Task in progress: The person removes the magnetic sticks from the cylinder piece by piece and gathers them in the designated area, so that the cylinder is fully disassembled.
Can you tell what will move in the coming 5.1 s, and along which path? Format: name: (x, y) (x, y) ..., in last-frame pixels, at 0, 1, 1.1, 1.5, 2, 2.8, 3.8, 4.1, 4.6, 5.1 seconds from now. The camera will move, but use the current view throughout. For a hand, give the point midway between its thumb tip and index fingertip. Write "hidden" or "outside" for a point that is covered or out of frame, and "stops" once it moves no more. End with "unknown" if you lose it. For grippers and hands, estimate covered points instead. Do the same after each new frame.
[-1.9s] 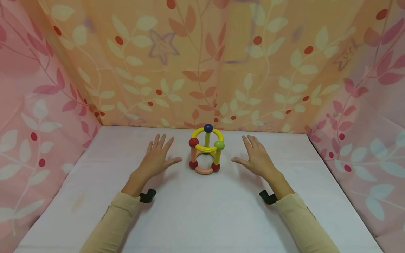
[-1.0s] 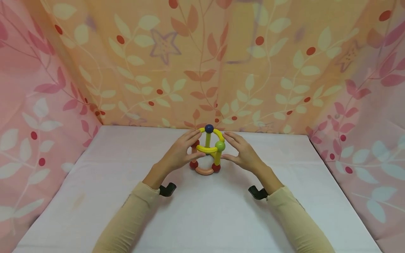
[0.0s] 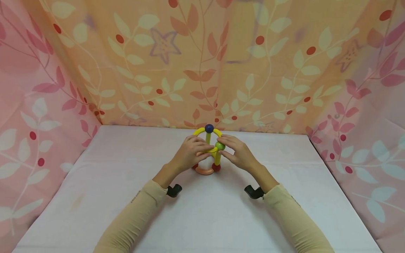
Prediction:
curved yellow magnetic stick: (209, 151) (209, 153) (208, 153) (201, 153) (198, 151) (199, 155) (199, 155) (200, 157) (210, 162) (219, 165)
curved yellow magnetic stick: (199, 131) (199, 131) (199, 131) (199, 131) (199, 131) (199, 131) (199, 131) (197, 133) (196, 142) (200, 149)
red magnetic ball: (195, 143) (195, 143) (195, 143) (195, 143) (195, 143) (195, 143) (195, 143) (196, 145) (204, 152) (212, 156)
left hand: (212, 153) (211, 155) (211, 154) (211, 153) (209, 149) (190, 139) (194, 152) (195, 154) (202, 162) (210, 165)
right hand: (218, 147) (217, 146) (217, 146) (217, 146) (217, 146) (225, 145) (215, 156) (216, 155) (219, 154) (221, 151)

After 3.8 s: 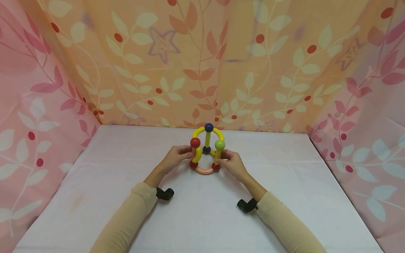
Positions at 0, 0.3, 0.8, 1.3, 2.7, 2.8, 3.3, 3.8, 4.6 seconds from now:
curved yellow magnetic stick: (199, 155) (200, 157) (210, 162) (219, 165) (220, 164) stops
curved yellow magnetic stick: (199, 131) (197, 133) (195, 142) (199, 149) (200, 146) stops
red magnetic ball: (196, 143) (196, 145) (204, 152) (212, 156) stops
left hand: (194, 152) (195, 154) (202, 162) (210, 164) (182, 142) (182, 140) (202, 145) (214, 156) (215, 158)
right hand: (215, 156) (216, 155) (219, 153) (221, 151) (230, 152) (229, 153) (222, 156) (217, 160) (219, 159)

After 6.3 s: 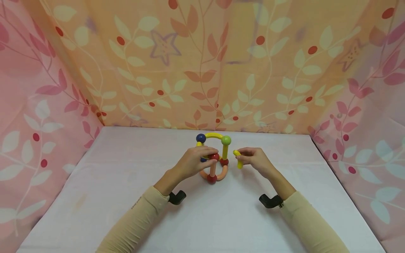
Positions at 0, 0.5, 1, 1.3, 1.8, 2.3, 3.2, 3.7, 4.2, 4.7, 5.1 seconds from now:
curved yellow magnetic stick: (239, 158) (246, 156) (254, 148) (257, 146) (260, 147) (258, 150) (262, 155) stops
right hand: (236, 155) (244, 154) (251, 146) (254, 145) (260, 147) (258, 151) (258, 154) (249, 153) (236, 155) (222, 157) (213, 157)

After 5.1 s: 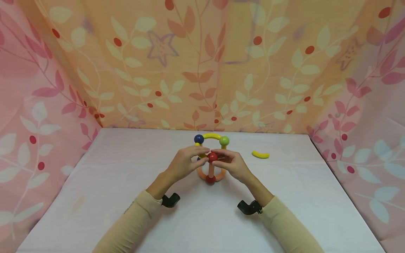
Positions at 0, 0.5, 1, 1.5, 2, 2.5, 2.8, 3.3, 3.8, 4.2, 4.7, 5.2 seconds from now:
left hand: (208, 157) (195, 150) (194, 152) (198, 148) (200, 148) (199, 148) (199, 148) (199, 149) (197, 149) (196, 150) (196, 151) (191, 159)

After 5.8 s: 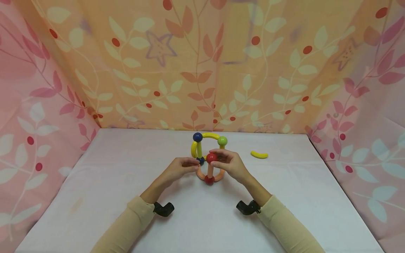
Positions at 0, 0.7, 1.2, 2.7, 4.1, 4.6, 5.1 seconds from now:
red magnetic ball: (211, 158) (212, 158) (211, 158) (211, 158) (212, 155) (217, 154) (221, 152)
left hand: (198, 166) (209, 166) (212, 167) stops
right hand: (210, 158) (210, 158) (209, 159) (209, 159) (210, 154) (215, 153) (219, 151)

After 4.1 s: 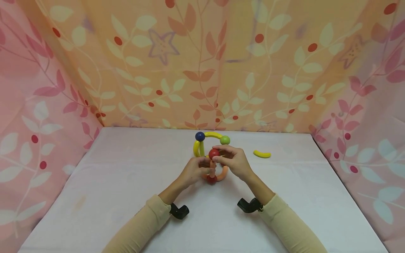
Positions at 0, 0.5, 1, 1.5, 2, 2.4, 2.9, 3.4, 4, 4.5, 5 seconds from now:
red magnetic ball: (215, 154) (219, 153) (224, 151) (238, 139) (249, 131) (249, 134) (253, 137) (255, 140) stops
right hand: (212, 153) (217, 152) (222, 150) (237, 138) (248, 130) (246, 133) (251, 136) (254, 138) (256, 137) (257, 136) (245, 144)

